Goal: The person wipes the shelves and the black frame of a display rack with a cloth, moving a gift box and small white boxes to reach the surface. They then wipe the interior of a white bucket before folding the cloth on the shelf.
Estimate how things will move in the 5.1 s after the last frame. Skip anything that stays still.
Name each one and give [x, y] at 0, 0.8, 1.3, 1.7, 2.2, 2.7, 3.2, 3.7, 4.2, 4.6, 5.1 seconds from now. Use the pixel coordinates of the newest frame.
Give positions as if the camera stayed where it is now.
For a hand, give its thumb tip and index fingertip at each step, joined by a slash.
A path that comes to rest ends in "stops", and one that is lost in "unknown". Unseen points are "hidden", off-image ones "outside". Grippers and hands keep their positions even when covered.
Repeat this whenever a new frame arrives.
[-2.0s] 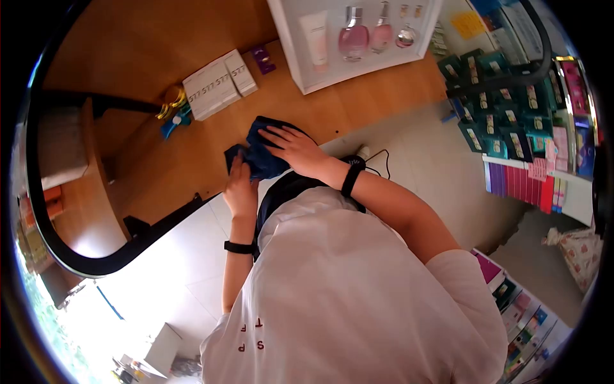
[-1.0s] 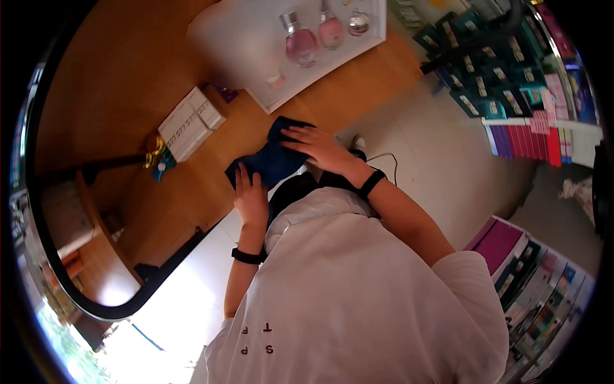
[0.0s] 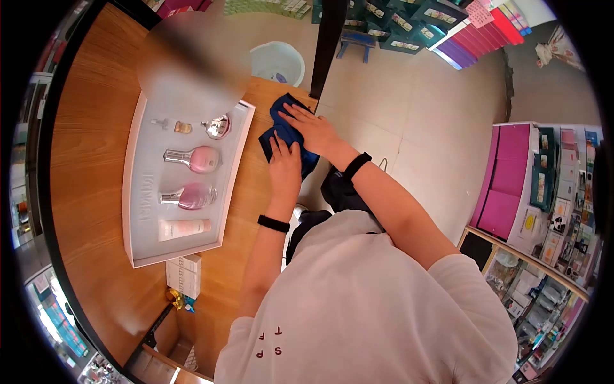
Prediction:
dark blue cloth: [289, 132] [288, 145] [258, 224] [240, 287] [244, 258] [303, 146] outside outside outside outside outside
left hand: [295, 152]/[290, 144] [287, 171]/[283, 169] [266, 251]/[258, 245] [245, 298]/[237, 296] [253, 271]/[244, 270] [279, 174]/[274, 166] outside unknown
right hand: [302, 131]/[282, 113] [309, 139]/[295, 111] [276, 212]/[251, 199] [245, 276]/[231, 278] [255, 239]/[245, 238] [339, 146]/[329, 135] outside unknown

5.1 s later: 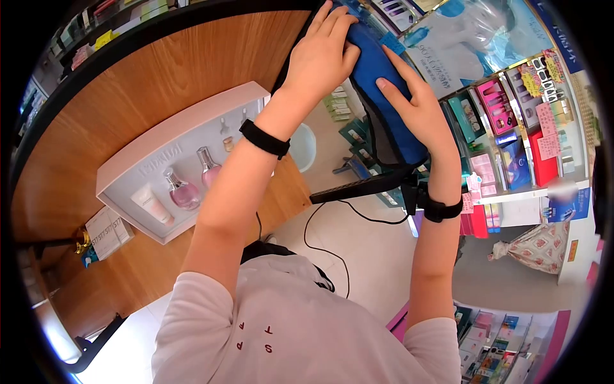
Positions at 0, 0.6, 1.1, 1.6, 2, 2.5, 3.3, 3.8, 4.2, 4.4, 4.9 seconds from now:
dark blue cloth: [382, 101] [400, 128] [404, 124] [383, 99] [389, 111] [399, 139] [380, 179] [351, 188] [321, 202] [318, 212] [268, 216]
left hand: [351, 44]/[352, 18] [389, 115]/[405, 88] [395, 81]/[367, 47] [373, 35]/[348, 39] [382, 50]/[375, 62] [417, 109]/[392, 104] [385, 191]/[382, 172] [359, 198]/[355, 180] [321, 207]/[316, 193] [309, 215]/[306, 204] [247, 231]/[235, 224]
right hand: [380, 79]/[385, 49] [416, 137]/[411, 129] [399, 156]/[429, 116] [397, 119]/[417, 87] [403, 131]/[411, 117] [383, 164]/[395, 150] [344, 183]/[352, 161] [325, 192]/[328, 177] [313, 203]/[314, 190] [320, 207]/[321, 195] [291, 220]/[291, 199]

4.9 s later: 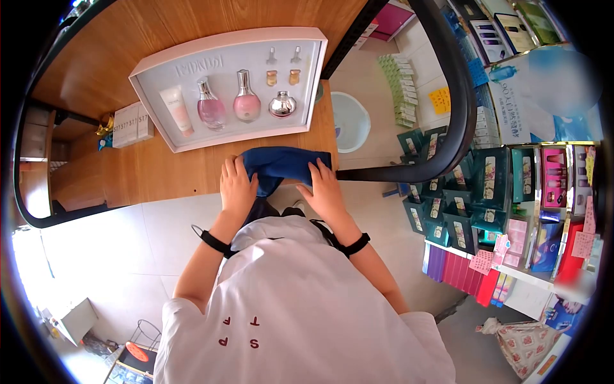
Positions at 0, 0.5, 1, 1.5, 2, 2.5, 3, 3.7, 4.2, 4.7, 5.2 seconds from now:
dark blue cloth: [283, 165] [300, 155] [330, 128] [323, 139] [307, 160] [313, 177] [326, 184] [340, 184] [334, 181] stops
left hand: [255, 171]/[246, 158] [277, 187]/[282, 166] [309, 176]/[315, 158] [307, 171]/[317, 155] [282, 183]/[292, 175] [297, 174]/[291, 169] [319, 182]/[325, 173] [322, 191]/[339, 175] [318, 192]/[333, 176] [327, 197]/[339, 182] [320, 195]/[334, 181]
right hand: [304, 181]/[314, 159] [315, 144]/[333, 131] [323, 108]/[334, 94] [329, 111]/[335, 106] [322, 154]/[337, 142] [322, 192]/[321, 177] [334, 201]/[335, 186] [349, 179]/[349, 167] [346, 172]/[336, 164] [332, 164]/[322, 162] [337, 167]/[327, 168]

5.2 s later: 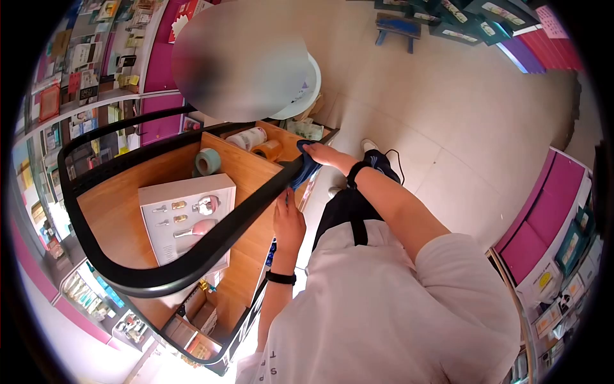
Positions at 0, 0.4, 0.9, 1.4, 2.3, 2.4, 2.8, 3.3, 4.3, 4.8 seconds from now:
dark blue cloth: [306, 166] [294, 186] [271, 223] [257, 255] [258, 245] [258, 243] [256, 247] [245, 284] [255, 258] [257, 262]
left hand: [296, 207]/[290, 187] [288, 214]/[282, 196] [271, 249]/[261, 237] [259, 273]/[250, 267] [259, 259]/[242, 256] [259, 255]/[241, 252] [259, 260]/[243, 256] [245, 288]/[236, 290] [263, 266]/[243, 266] [260, 275]/[252, 270]
right hand: [303, 143]/[304, 148] [301, 162]/[295, 156] [285, 210]/[288, 186] [272, 247]/[253, 238] [270, 224]/[261, 214] [267, 220]/[260, 210] [274, 244]/[255, 237] [258, 281]/[239, 280] [275, 251]/[254, 252] [272, 259]/[260, 256]

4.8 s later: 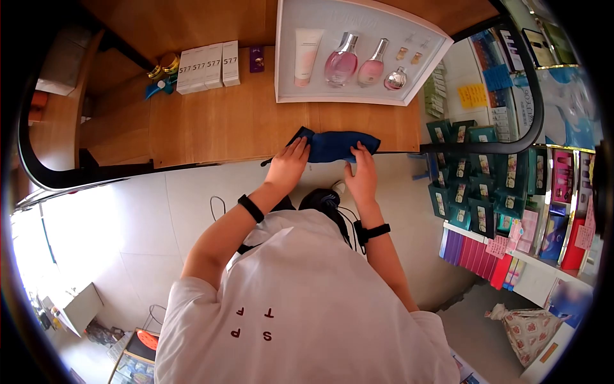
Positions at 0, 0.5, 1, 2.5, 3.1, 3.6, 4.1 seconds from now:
dark blue cloth: [332, 145] [255, 151] [305, 149] [401, 128] [408, 104] [408, 113] [383, 131]
left hand: [299, 155]/[306, 142] [221, 169]/[221, 155] [273, 163]/[274, 151] [395, 142]/[390, 123] [403, 136]/[411, 116] [396, 139]/[404, 119] [353, 145]/[362, 131]
right hand: [350, 161]/[353, 147] [288, 171]/[279, 153] [330, 171]/[328, 148] [405, 131]/[416, 118] [410, 82]/[413, 75] [415, 91]/[418, 90] [398, 125]/[407, 110]

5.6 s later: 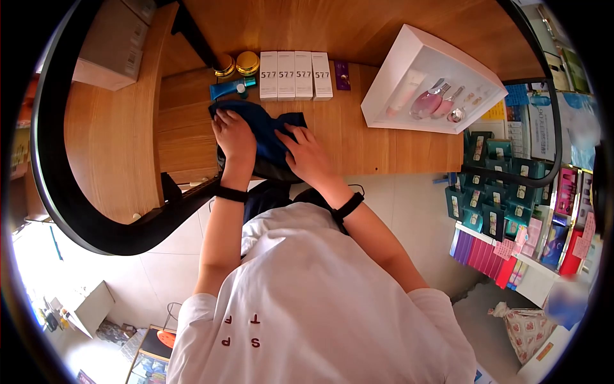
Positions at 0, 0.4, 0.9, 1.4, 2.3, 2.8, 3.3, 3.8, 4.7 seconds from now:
dark blue cloth: [264, 134] [283, 145] [308, 126] [308, 153] [354, 169] [312, 168] [263, 165] [283, 166] [343, 162]
left hand: [236, 119]/[225, 108] [250, 155]/[240, 141] [290, 137]/[275, 122] [282, 165]/[271, 147] [324, 185]/[326, 169] [287, 185]/[284, 181] [247, 193]/[243, 189] [255, 187]/[253, 187] [302, 169]/[309, 152]
right hand: [289, 152]/[279, 130] [314, 152]/[313, 130] [339, 122]/[343, 101] [341, 161]/[342, 138] [376, 186]/[378, 173] [324, 186]/[322, 168] [275, 178]/[259, 155] [301, 178]/[285, 159] [369, 180]/[376, 157]

